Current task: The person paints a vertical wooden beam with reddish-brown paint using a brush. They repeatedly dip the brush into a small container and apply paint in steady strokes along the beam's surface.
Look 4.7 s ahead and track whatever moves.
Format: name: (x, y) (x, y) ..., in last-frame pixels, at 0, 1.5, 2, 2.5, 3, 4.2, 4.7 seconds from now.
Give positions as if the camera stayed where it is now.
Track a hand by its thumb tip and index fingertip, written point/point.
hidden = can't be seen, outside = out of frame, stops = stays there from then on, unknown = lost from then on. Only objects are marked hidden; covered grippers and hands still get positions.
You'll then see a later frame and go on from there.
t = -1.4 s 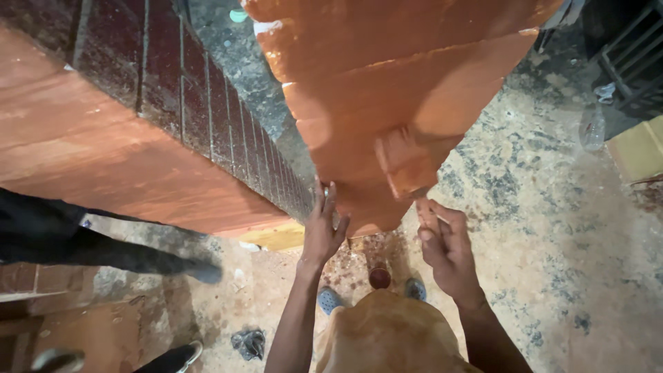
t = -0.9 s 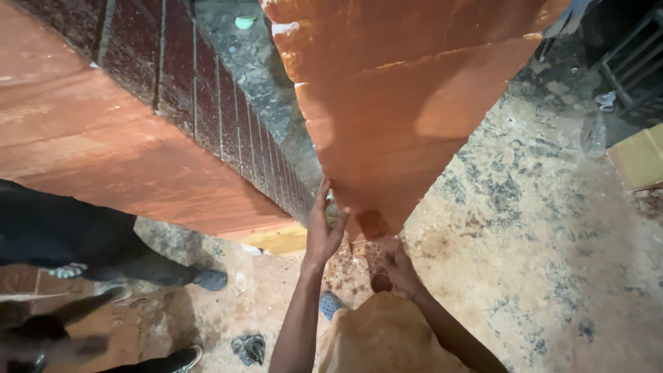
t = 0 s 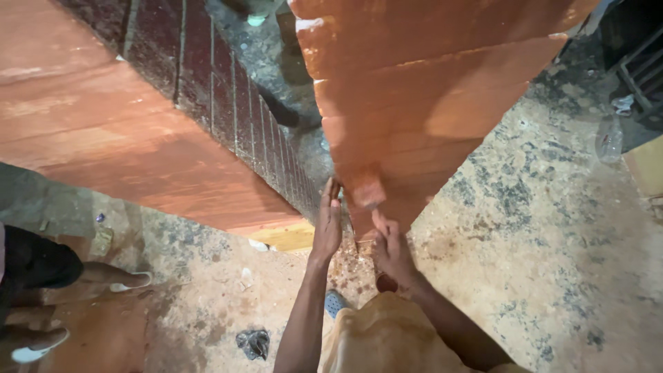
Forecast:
wide paintbrush: (372, 202) (358, 225) (373, 232) (423, 197) (439, 155) (394, 197) (387, 189)
left hand: (335, 198)/(329, 177) (367, 229)/(376, 222) (374, 248)/(384, 250) (424, 220)/(428, 212) (437, 195)/(432, 174) (399, 221)/(398, 209) (388, 217)/(397, 216)
right hand: (377, 232)/(382, 219) (427, 203)/(439, 177) (437, 186)/(459, 153) (441, 193)/(458, 151) (439, 194)/(452, 158) (448, 191)/(458, 150) (444, 191)/(459, 149)

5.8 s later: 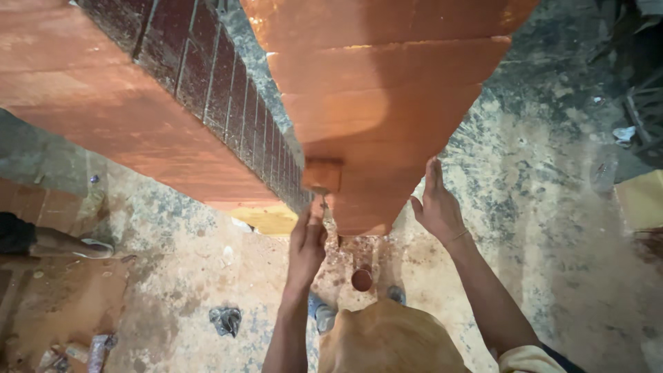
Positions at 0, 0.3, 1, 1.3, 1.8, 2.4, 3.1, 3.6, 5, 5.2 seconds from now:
wide paintbrush: (320, 188) (294, 160) (345, 214) (414, 233) (323, 219) (402, 215) (337, 194) (332, 199) (403, 162) (461, 158)
left hand: (315, 217)/(321, 203) (293, 212)/(301, 194) (363, 240)/(352, 223) (416, 249)/(416, 231) (329, 243)/(322, 228) (397, 237)/(399, 225) (359, 232)/(343, 210) (338, 231)/(328, 216) (405, 215)/(404, 188) (436, 210)/(440, 180)
right hand: (413, 199)/(437, 159) (411, 201)/(436, 161) (413, 203)/(438, 164) (414, 203)/(439, 164) (411, 204)/(435, 163) (425, 206)/(434, 162) (427, 205)/(436, 162) (431, 202)/(435, 159) (427, 204)/(436, 158) (422, 204)/(436, 158)

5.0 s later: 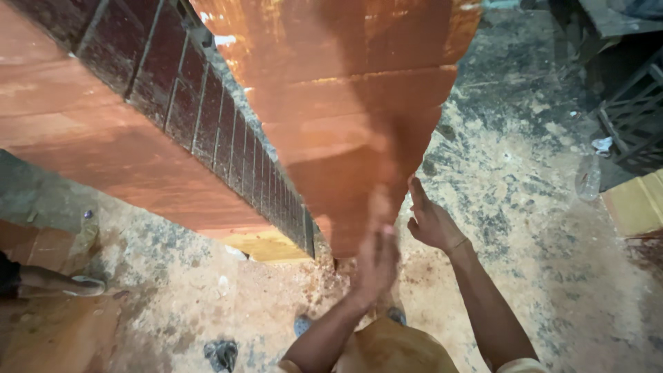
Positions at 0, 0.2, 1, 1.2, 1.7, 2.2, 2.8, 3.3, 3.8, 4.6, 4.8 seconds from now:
wide paintbrush: (382, 181) (435, 176) (316, 164) (417, 178) (244, 177) (323, 195) (305, 208) (301, 190) (327, 216) (361, 241) (353, 229)
left hand: (387, 233)/(385, 207) (415, 226)/(418, 198) (339, 218)/(320, 190) (390, 235)/(392, 203) (270, 234)/(253, 204) (325, 230)/(322, 209) (306, 240)/(301, 221) (299, 227)/(295, 206) (324, 247)/(319, 225) (356, 263)/(354, 251) (350, 260)/(346, 241)

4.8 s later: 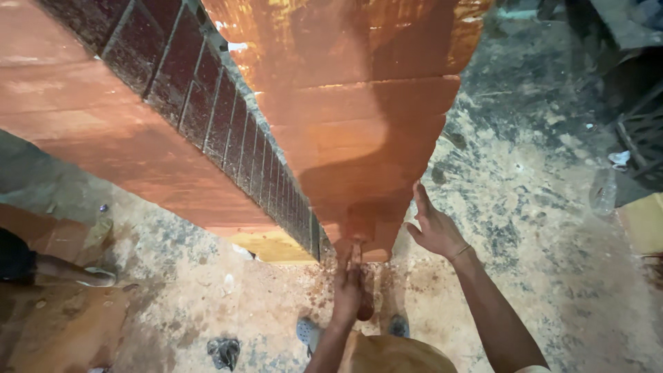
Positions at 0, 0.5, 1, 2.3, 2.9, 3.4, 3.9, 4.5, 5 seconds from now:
wide paintbrush: (358, 234) (336, 180) (364, 229) (335, 225) (303, 195) (362, 205) (381, 188) (389, 191) (383, 199)
left hand: (355, 265)/(352, 246) (335, 242)/(321, 205) (368, 267)/(362, 248) (338, 255)/(331, 237) (302, 232)/(295, 211) (357, 238)/(351, 218) (376, 229)/(367, 207) (376, 235)/(374, 206) (377, 234)/(374, 221)

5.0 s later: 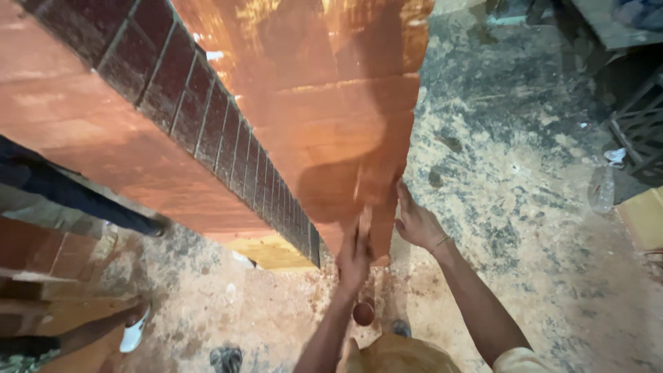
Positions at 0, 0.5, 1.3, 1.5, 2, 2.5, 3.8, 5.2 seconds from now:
wide paintbrush: (369, 199) (350, 196) (337, 249) (325, 217) (303, 198) (261, 220) (308, 157) (326, 215)
left hand: (363, 233)/(361, 221) (344, 234)/(349, 226) (340, 266)/(343, 263) (328, 239)/(334, 233) (304, 219)/(311, 225) (290, 252)/(271, 240) (313, 226)/(312, 195) (328, 243)/(324, 230)

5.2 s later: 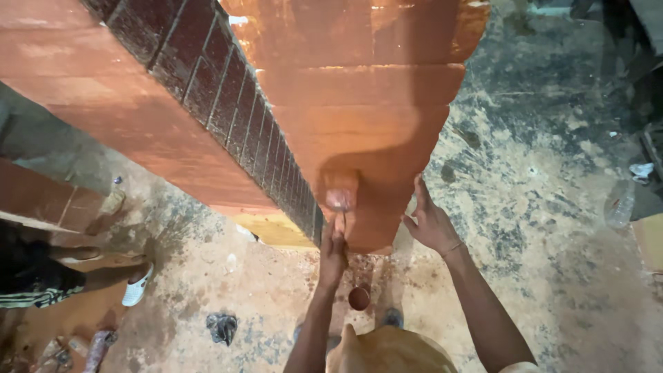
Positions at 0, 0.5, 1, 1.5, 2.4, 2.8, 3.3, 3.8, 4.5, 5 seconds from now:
wide paintbrush: (340, 202) (326, 201) (310, 178) (361, 221) (377, 246) (393, 192) (389, 179) (377, 216) (358, 210) (403, 185)
left hand: (338, 231)/(335, 217) (321, 230)/(320, 217) (300, 207)/(314, 193) (356, 239)/(353, 224) (376, 254)/(372, 244) (384, 217)/(386, 197) (384, 210)/(380, 188) (372, 239)/(375, 224) (355, 240)/(350, 220) (377, 224)/(379, 214)

